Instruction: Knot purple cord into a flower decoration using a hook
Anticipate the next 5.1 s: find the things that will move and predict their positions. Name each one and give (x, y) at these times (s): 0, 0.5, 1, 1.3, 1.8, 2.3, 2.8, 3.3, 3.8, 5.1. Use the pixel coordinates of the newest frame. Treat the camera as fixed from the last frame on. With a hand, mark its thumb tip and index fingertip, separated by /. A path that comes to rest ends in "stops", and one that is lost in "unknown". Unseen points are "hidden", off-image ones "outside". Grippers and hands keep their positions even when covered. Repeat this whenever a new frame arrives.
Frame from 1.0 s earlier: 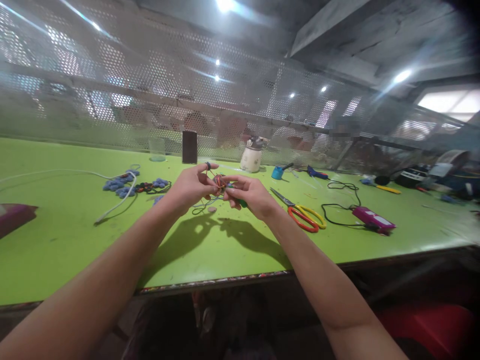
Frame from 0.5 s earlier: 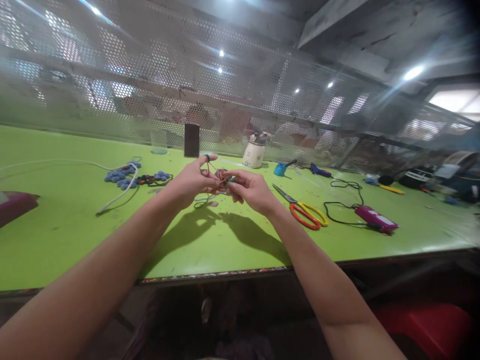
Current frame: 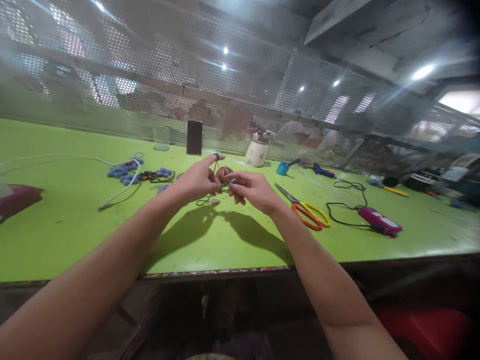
green-handled crochet hook: (236, 190) (237, 194) (241, 195) (242, 195) (242, 193) (244, 193) (245, 194) (247, 191) (240, 192) (244, 196)
left hand: (223, 190)/(225, 159) (222, 196)/(229, 166) (219, 189)/(228, 163) (227, 179)/(225, 158) (228, 184)/(227, 157) (227, 189)/(228, 156) (226, 192)/(230, 159) (227, 194)/(231, 165) (235, 182)/(231, 165) (233, 186)/(236, 168)
right hand: (229, 187)/(224, 181) (229, 191)/(223, 184) (230, 187)/(224, 179) (229, 186)/(224, 176) (232, 182)/(227, 174) (232, 183)/(230, 178) (232, 181)/(230, 178) (236, 177)/(233, 173) (227, 184)/(227, 176) (229, 190)/(228, 179)

